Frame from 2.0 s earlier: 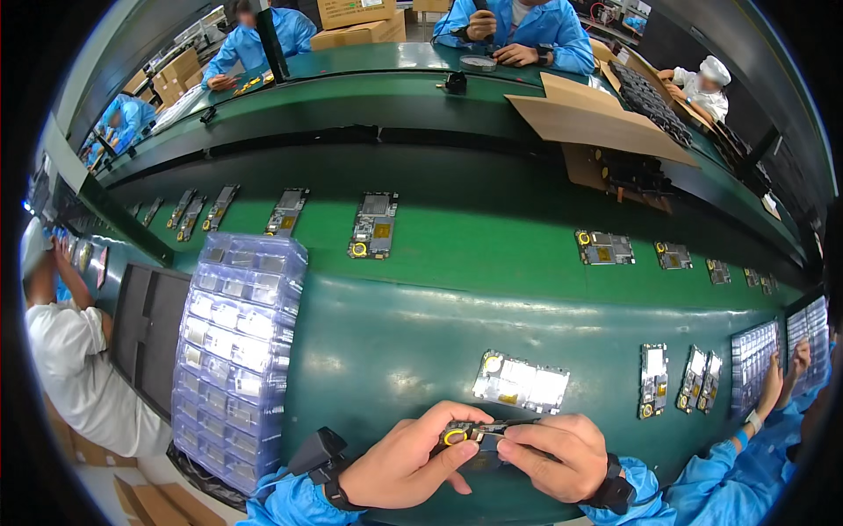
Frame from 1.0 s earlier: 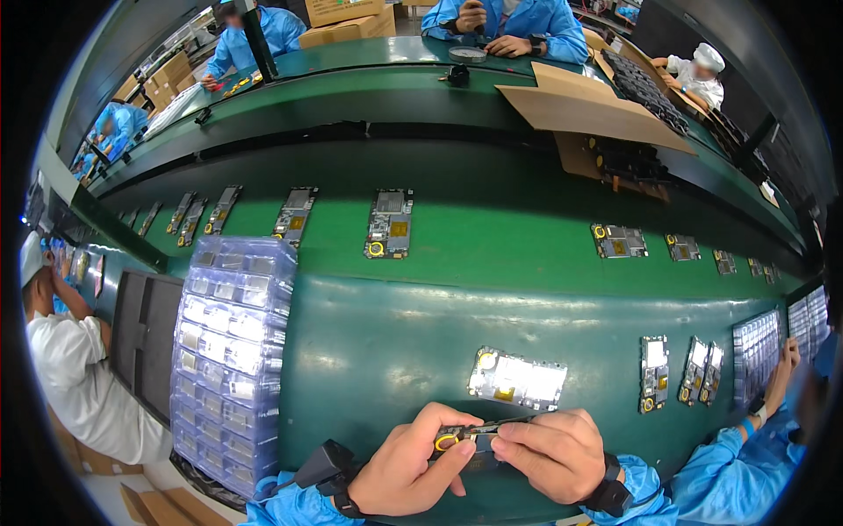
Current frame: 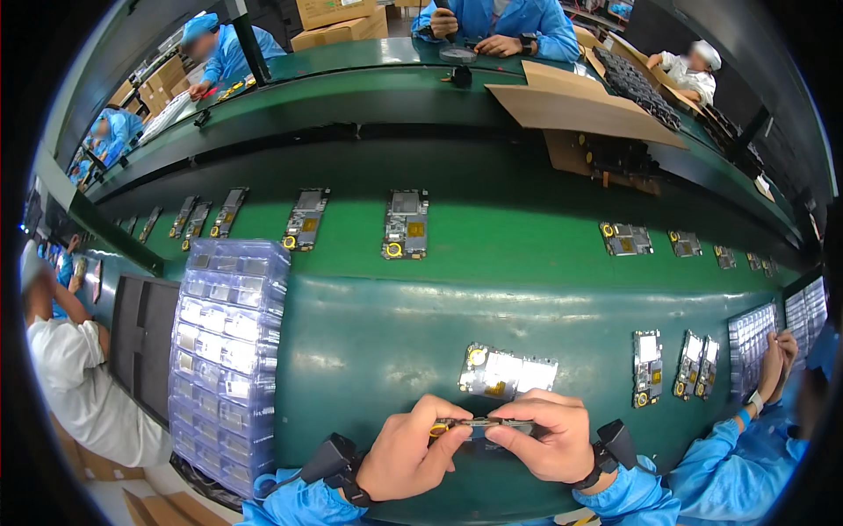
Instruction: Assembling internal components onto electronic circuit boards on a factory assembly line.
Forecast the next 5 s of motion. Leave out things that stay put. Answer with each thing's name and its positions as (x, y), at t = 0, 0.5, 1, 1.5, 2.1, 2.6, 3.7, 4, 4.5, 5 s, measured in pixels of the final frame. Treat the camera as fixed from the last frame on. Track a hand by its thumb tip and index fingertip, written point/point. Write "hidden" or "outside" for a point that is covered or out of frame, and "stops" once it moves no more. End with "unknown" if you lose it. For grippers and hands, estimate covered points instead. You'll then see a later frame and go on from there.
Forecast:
circuit board with yellow ring: (477, 425) (471, 383) (547, 314) (608, 245) stops
circuit board with yellow ring: (406, 224) (406, 224) (406, 224) (406, 224) (406, 224) (462, 228) (432, 440) (433, 439) (432, 432) (426, 429)
small metal shield cover: hidden hidden hidden hidden (554, 357) (559, 340) (465, 419) (464, 419) (459, 419) (453, 417)
left hand: (468, 433)/(462, 414) (462, 410)/(427, 357) (195, 425)/(183, 416) (176, 359)/(169, 363) (493, 293)/(470, 274) (433, 247)/(412, 222) (437, 438)/(451, 408) (440, 437)/(454, 406) (440, 428)/(438, 409) (436, 422)/(435, 408)
right hand: (491, 436)/(491, 416) (495, 370)/(500, 347) (439, 241)/(431, 215) (391, 508)/(374, 496) (566, 377)/(567, 358) (567, 359)/(565, 346) (480, 446)/(473, 439) (479, 445)/(470, 440) (476, 447)/(467, 437) (474, 441)/(465, 430)

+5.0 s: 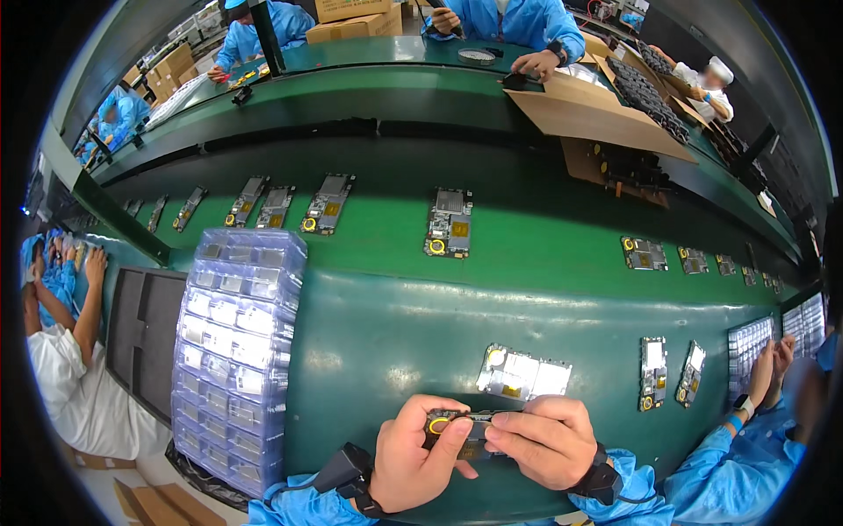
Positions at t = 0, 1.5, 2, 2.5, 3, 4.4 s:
circuit board with yellow ring: (465, 429) (488, 428) (590, 351) (573, 345) hidden (521, 214)
circuit board with yellow ring: (328, 203) (328, 203) (328, 203) (404, 224) (376, 369) (495, 495)
left hand: (464, 421)/(461, 408) (467, 420)/(460, 405) (469, 262)/(439, 232) (400, 243)/(378, 222) (407, 348)/(389, 323) (490, 431)/(499, 425)
right hand: (499, 441)/(494, 429) (493, 425)/(491, 407) (584, 337)/(587, 319) (577, 357)/(578, 315) (357, 252)/(346, 223) (525, 438)/(521, 435)

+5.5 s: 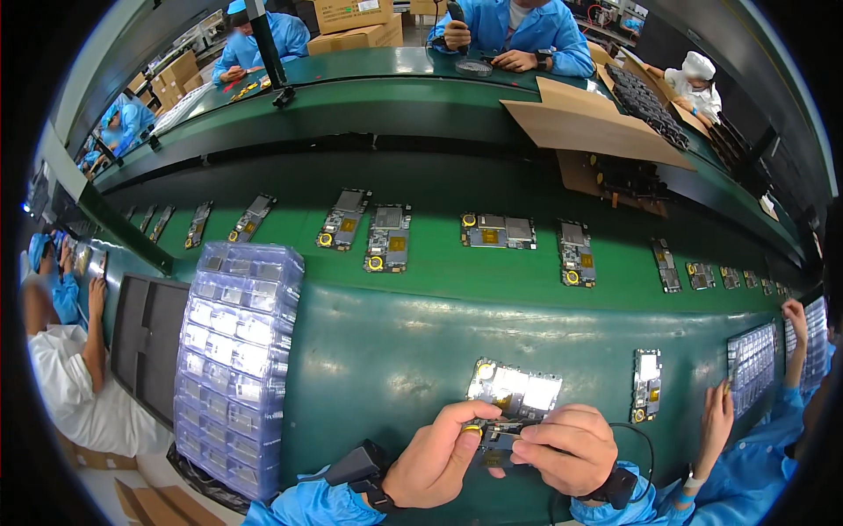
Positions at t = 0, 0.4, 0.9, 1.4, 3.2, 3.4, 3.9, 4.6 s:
circuit board with yellow ring: (498, 439) (499, 440) (483, 440) (490, 431) (462, 227) stops
circuit board with yellow ring: (344, 220) (344, 220) (344, 220) (344, 220) (380, 432) (360, 427) (376, 407) (404, 442)
small metal shield cover: hidden hidden hidden hidden hidden hidden (231, 268) (267, 260)
left hand: (475, 435)/(494, 410) (478, 437)/(494, 410) (480, 438)/(477, 415) (480, 437)/(483, 414) (338, 397)/(350, 377) (325, 398)/(334, 380) (343, 388)/(338, 362) (368, 402)/(373, 387)
right hand: (515, 458)/(516, 448) (515, 456)/(518, 447) (514, 447)/(508, 441) (505, 437)/(510, 414) (239, 286)/(238, 275) (232, 276)/(232, 264) (242, 268)/(239, 255) (236, 277)/(239, 258)

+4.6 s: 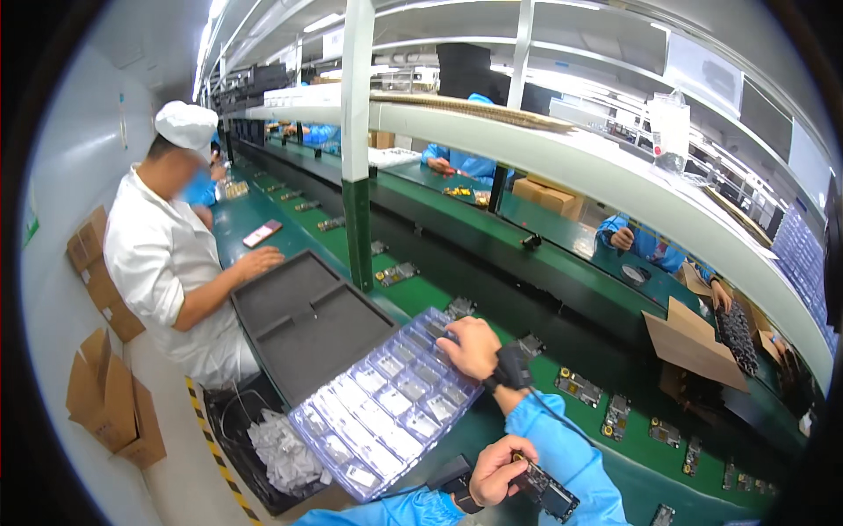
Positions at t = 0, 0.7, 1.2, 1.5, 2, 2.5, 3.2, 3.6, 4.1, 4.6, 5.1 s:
circuit board with yellow ring: (544, 488) (555, 456) (601, 499) (595, 498) (586, 500) (593, 498) (583, 504) (579, 506) (571, 508) (566, 510) (560, 509)
small metal shield cover: (494, 352) (604, 379) (595, 505) (586, 504) (579, 507) (583, 505) (576, 509) (576, 509) (572, 511) (569, 511) (565, 509)
left hand: (523, 463)/(533, 455) (529, 456)/(531, 435) (579, 495)/(590, 490) (569, 501)/(581, 495) (564, 504)/(576, 498) (568, 509)/(578, 495) (562, 514)/(570, 500) (564, 513)/(573, 500) (562, 511)/(569, 502) (558, 510)/(559, 504) (560, 508)/(560, 501)
right hand: (442, 343)/(448, 332) (607, 404)/(608, 393) (596, 525)/(598, 510) outside/(593, 509) outside/(585, 512) outside/(586, 510) outside/(583, 512) outside/(581, 514) outside/(576, 519) outside/(573, 518) outside/(569, 517)

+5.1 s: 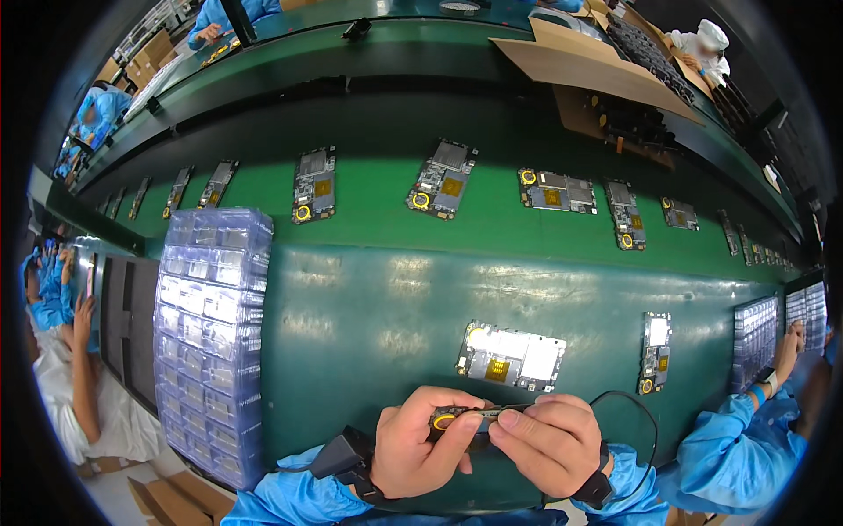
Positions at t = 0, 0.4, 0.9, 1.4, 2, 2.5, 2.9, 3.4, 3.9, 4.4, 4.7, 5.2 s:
circuit board with yellow ring: (477, 417) (484, 416) (484, 422) (484, 380) (487, 361) (434, 150) (464, 156) stops
circuit board with yellow ring: (314, 184) (314, 184) (314, 184) (314, 184) (342, 198) (363, 322) (359, 326) stops
clear plastic compartment tray: (211, 333) (211, 333) (211, 333) (211, 333) (211, 333) (211, 333) (211, 333) (211, 333) (211, 333) (211, 333) (207, 342) (182, 368)
left hand: (474, 418)/(471, 400) (471, 415)/(465, 397) (467, 393)/(468, 385) (468, 374)/(458, 345) (344, 213)/(324, 204) (333, 303)/(331, 271) (383, 295)/(357, 262) (291, 502)/(279, 496) (227, 476)/(219, 467) (219, 478)/(212, 466) (194, 467)/(183, 463) (228, 518)/outside
right hand: (506, 437)/(496, 431) (501, 423)/(503, 400) (494, 420)/(491, 393) (500, 392)/(502, 374) (501, 420)/(481, 358) (431, 188)/(413, 133) (534, 216)/(525, 173) (383, 503)/(365, 480) (293, 494)/(279, 470) (275, 502)/(247, 494) (264, 482)/(227, 470) (221, 501)/(208, 397)

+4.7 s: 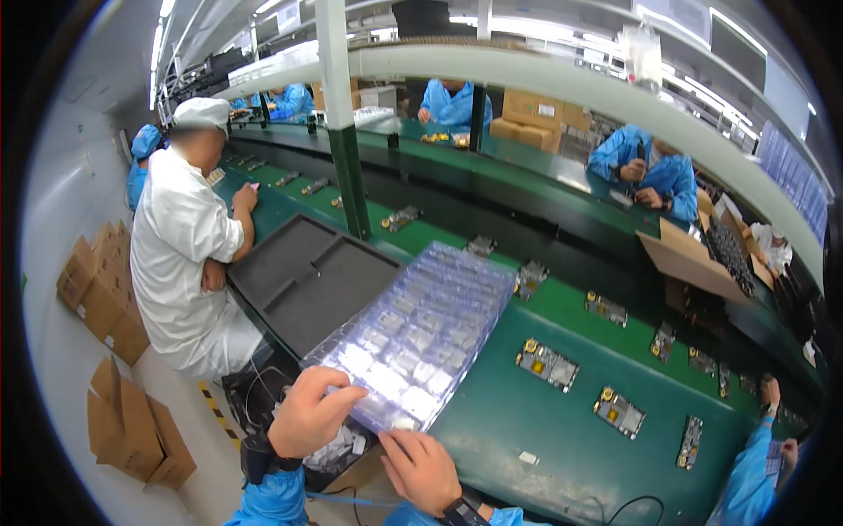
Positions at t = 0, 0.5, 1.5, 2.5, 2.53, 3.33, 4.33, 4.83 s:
clear plastic compartment tray: (415, 335) (431, 334) (812, 188) stops
small metal shield cover: hidden hidden hidden hidden hidden hidden (582, 412) (640, 400)
left hand: (352, 409)/(362, 398) (385, 459)/(388, 468) (566, 393)/(570, 362) (536, 382)/(543, 364) (536, 384)/(542, 365) (534, 464)/(541, 455) (575, 407)/(574, 413) (595, 331)/(581, 315)
right hand: (392, 457)/(382, 427) (495, 407)/(524, 343) unknown

